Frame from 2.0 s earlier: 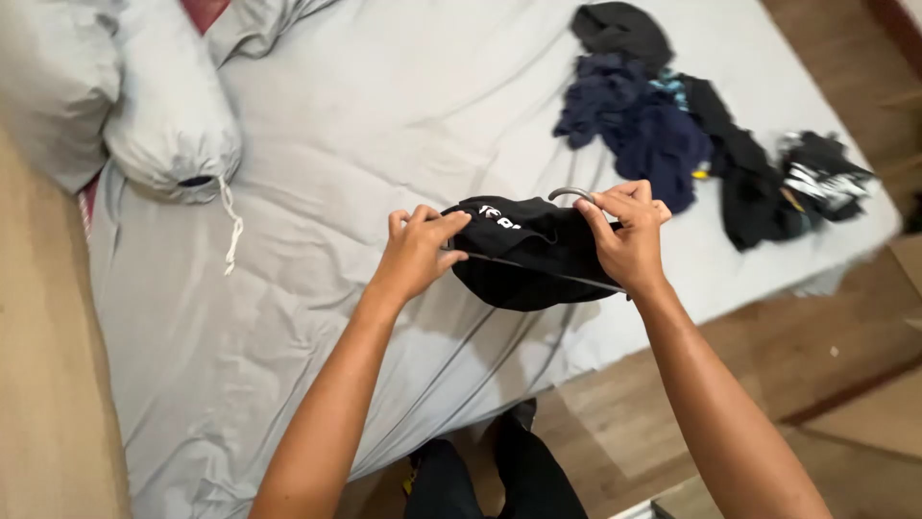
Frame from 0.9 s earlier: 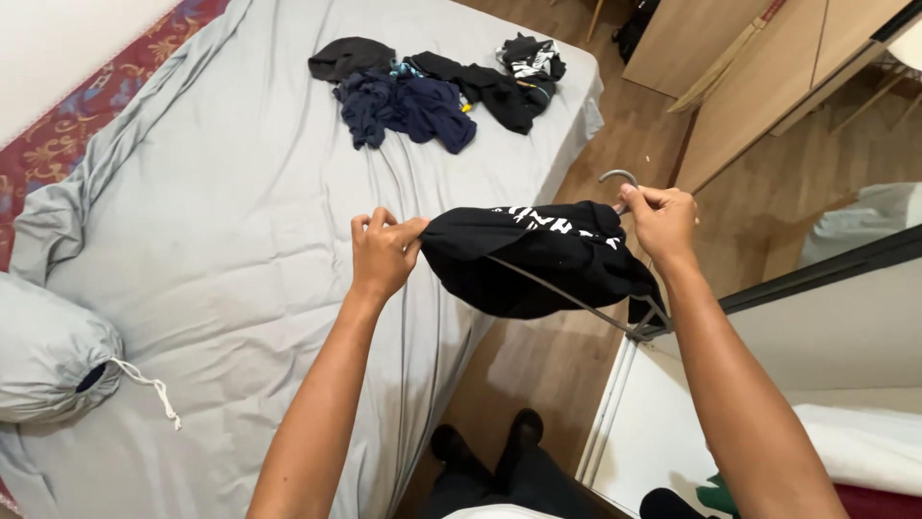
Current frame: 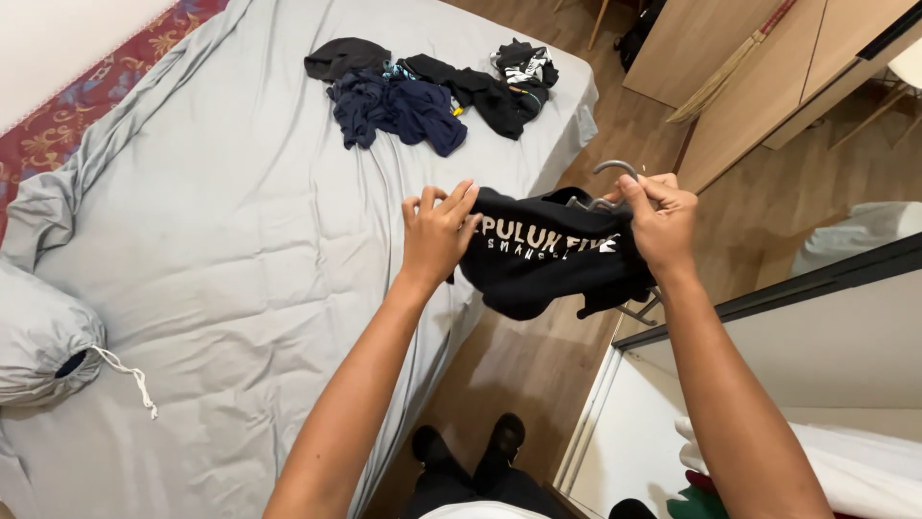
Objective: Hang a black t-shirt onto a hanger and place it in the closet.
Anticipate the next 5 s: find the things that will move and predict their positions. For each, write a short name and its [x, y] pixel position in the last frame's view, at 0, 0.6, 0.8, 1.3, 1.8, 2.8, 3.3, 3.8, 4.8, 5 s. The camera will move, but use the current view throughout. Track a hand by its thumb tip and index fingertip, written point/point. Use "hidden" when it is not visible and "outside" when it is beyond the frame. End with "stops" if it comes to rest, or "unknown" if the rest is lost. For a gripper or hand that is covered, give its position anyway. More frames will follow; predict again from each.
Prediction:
black t-shirt with white lettering: [550, 254] [572, 285] [575, 279] [560, 284] [522, 301] [495, 268] [479, 268] [485, 267] [503, 294] [507, 291]
gray plastic hanger: [602, 202] [596, 210] [593, 213] [569, 205] [545, 211] [496, 188] [465, 166] [480, 166] [506, 193] [518, 197]
left hand: [477, 217]/[475, 189] [554, 255]/[557, 247] [558, 250]/[553, 233] [566, 217]/[571, 199] [551, 235]/[546, 202] [520, 191]/[511, 181] [487, 165]/[477, 168] [506, 171]/[496, 167] [528, 184]/[515, 191] [539, 193]/[530, 189]
right hand: [622, 180]/[614, 186] [620, 179]/[616, 187] [617, 187]/[609, 193] [576, 192]/[574, 190] [552, 198]/[551, 195] [556, 286]/[555, 277] [598, 317]/[598, 313] [600, 323]/[602, 300] [592, 306]/[601, 290] [577, 279]/[590, 260]

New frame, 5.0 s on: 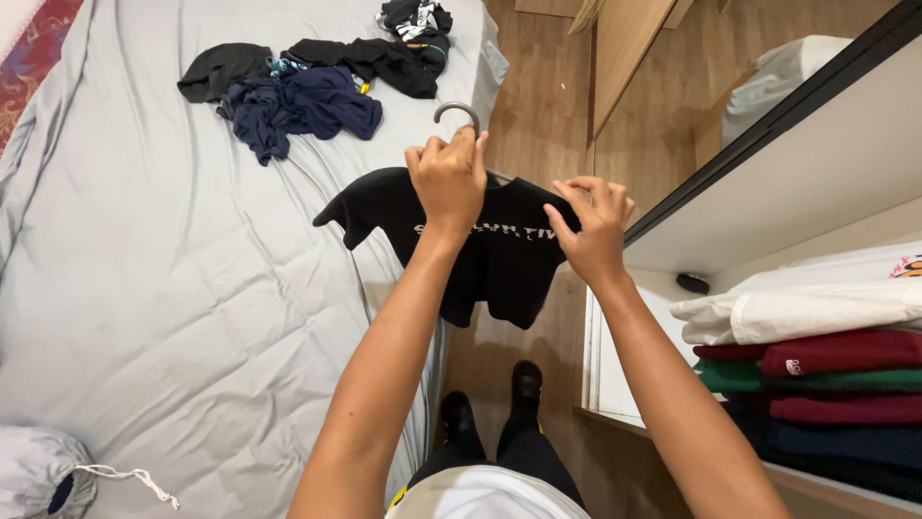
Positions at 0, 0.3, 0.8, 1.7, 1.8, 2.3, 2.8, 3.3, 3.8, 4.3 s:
black t-shirt with white lettering: [487, 245] [489, 249] [502, 252] [551, 246] [547, 243] [533, 227] [551, 250] [542, 246] [531, 259] [524, 258]
gray plastic hanger: [464, 147] [468, 148] [471, 146] [578, 155] [590, 156] [628, 146] [593, 160] [615, 161] [575, 170] [558, 168]
left hand: [484, 135]/[473, 135] [491, 138]/[479, 136] [493, 135]/[482, 140] [535, 182]/[530, 139] [487, 173]/[478, 135] [410, 170]/[409, 167] [475, 183]/[471, 149] [470, 174]/[477, 162] [467, 182]/[468, 178] [510, 187]/[513, 167]
right hand: [548, 209]/[555, 186] [546, 202]/[546, 199] [577, 229]/[574, 225] [590, 171]/[594, 169] [603, 169]/[607, 169] [641, 159]/[645, 166] [608, 167]/[613, 171] [628, 174]/[635, 178] [588, 179]/[593, 181] [573, 175]/[575, 173]

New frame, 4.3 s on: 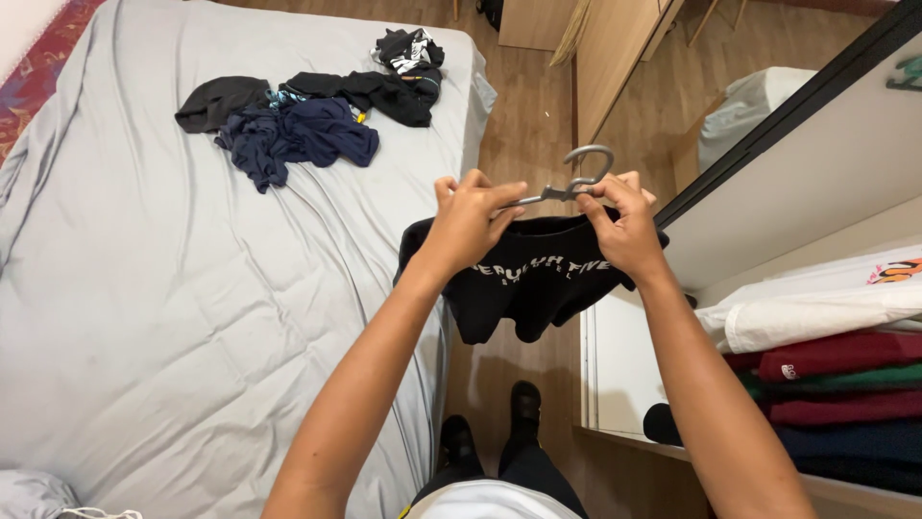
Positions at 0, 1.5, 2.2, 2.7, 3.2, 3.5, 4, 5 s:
black t-shirt with white lettering: [536, 277] [559, 265] [525, 287] [542, 254] [559, 255] [572, 264] [610, 252] [713, 210]
gray plastic hanger: [565, 192] [593, 206] [593, 175] [630, 169] [673, 169] [701, 171] [763, 176] [847, 129]
left hand: [521, 211]/[523, 192] [539, 222]/[539, 212] [539, 206]/[535, 205] [557, 204]/[555, 191] [485, 224]/[482, 218] [504, 245]/[500, 236] [563, 212]/[558, 211] [746, 167]/[745, 156]
right hand: [578, 198]/[580, 196] [595, 199]/[578, 202] [580, 211]/[590, 198] [579, 197]/[575, 183] [622, 192]/[625, 181] [639, 203]/[641, 189] [698, 198]/[701, 185] [775, 158]/[786, 145]

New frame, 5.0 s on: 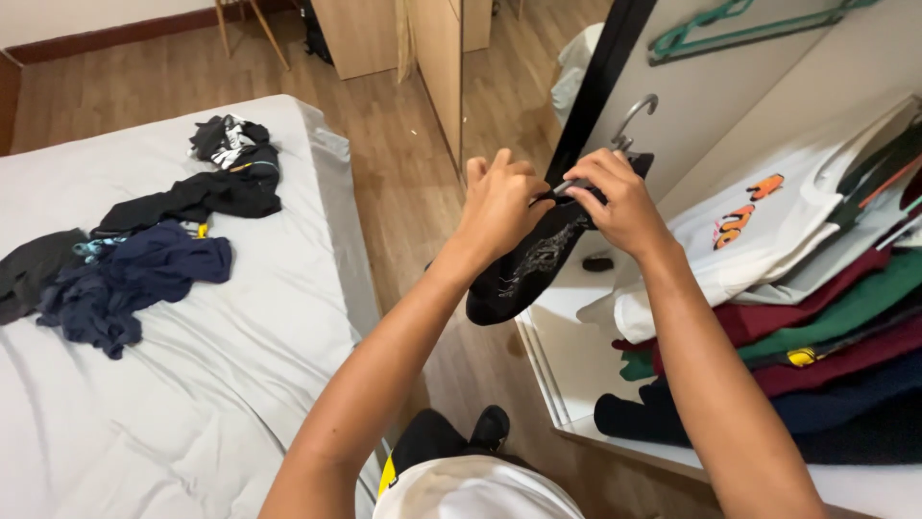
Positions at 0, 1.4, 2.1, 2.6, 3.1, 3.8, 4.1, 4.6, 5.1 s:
black t-shirt with white lettering: [536, 259] [568, 211] [649, 269] [656, 252] [642, 264] [573, 503] outside outside outside
gray plastic hanger: [617, 147] [653, 140] [742, 193] [786, 212] [774, 284] outside outside outside outside
left hand: [548, 207]/[543, 196] [608, 158]/[613, 154] [714, 194]/[747, 169] [760, 196]/[789, 180] [753, 252]/[783, 246] outside outside outside outside
right hand: [569, 191]/[571, 178] [650, 131]/[662, 116] [756, 199]/[757, 186] [797, 222]/[802, 212] [768, 308]/[800, 309] outside outside outside outside

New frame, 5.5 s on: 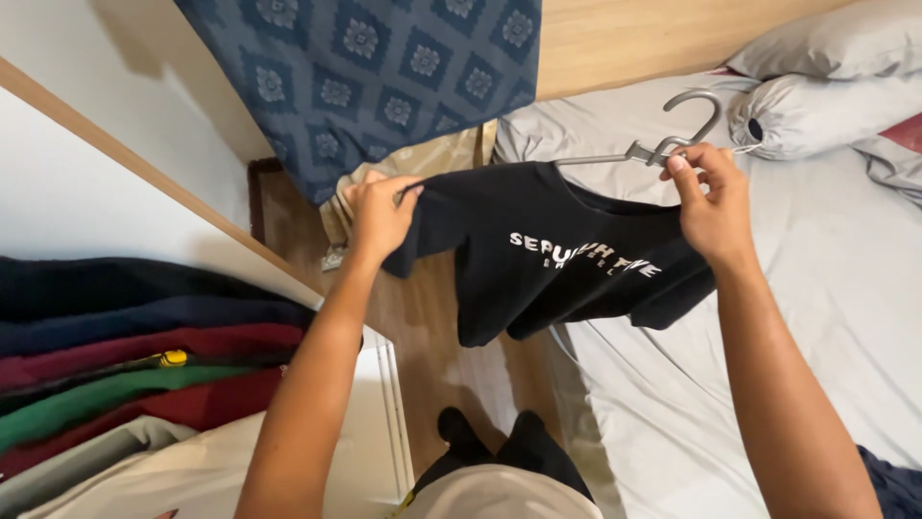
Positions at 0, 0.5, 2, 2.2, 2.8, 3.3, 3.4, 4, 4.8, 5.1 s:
black t-shirt with white lettering: [555, 248] [630, 279] [633, 320] [630, 316] [618, 320] [610, 319] [601, 313] [620, 343] [648, 326] [648, 330]
gray plastic hanger: [648, 154] [728, 191] [704, 219] [709, 219] [677, 218] [675, 216] [667, 223] [667, 285] [708, 309] [715, 329]
left hand: [421, 189]/[420, 179] [449, 199]/[450, 194] [573, 237]/[572, 211] [590, 224]/[590, 212] [610, 237]/[615, 204] [649, 227]/[684, 197] [643, 230]/[678, 201] [644, 274]/[675, 254] [649, 373]/[664, 349] [658, 393]/[670, 372]
right hand: [671, 160]/[669, 163] [757, 201]/[750, 210] [732, 236]/[730, 246] [736, 239]/[734, 251] [700, 236]/[701, 241] [681, 230]/[677, 230] [676, 238]/[673, 239] [681, 316]/[683, 312] [718, 336]/[721, 330] [731, 378]/[741, 365]

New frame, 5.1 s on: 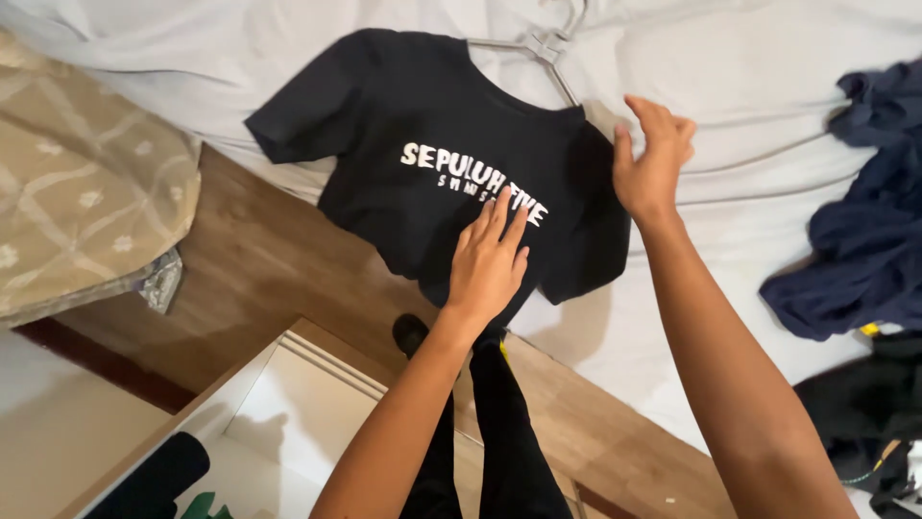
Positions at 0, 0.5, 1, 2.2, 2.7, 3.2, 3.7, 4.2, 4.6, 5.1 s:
black t-shirt with white lettering: [458, 166] [466, 174] [479, 173] [495, 179] [484, 177] [504, 186] [502, 188] [506, 186] [499, 185] [485, 178]
left hand: [527, 250]/[525, 208] [580, 288]/[580, 248] [592, 233]/[615, 203] [648, 208]/[657, 193] [621, 294]/[629, 290] [630, 309]/[637, 303] [620, 334]/[625, 326] [631, 178]/[645, 162] [637, 154]/[638, 152] [562, 157]/[570, 136]
right hand: [619, 132]/[625, 100] [604, 246]/[616, 242] [607, 268]/[607, 252] [670, 274]/[688, 265] [660, 272]/[673, 273] [648, 295]/[672, 266] [717, 291]/[705, 267] [670, 252]/[679, 240] [698, 241]/[700, 244] [634, 215]/[646, 200]

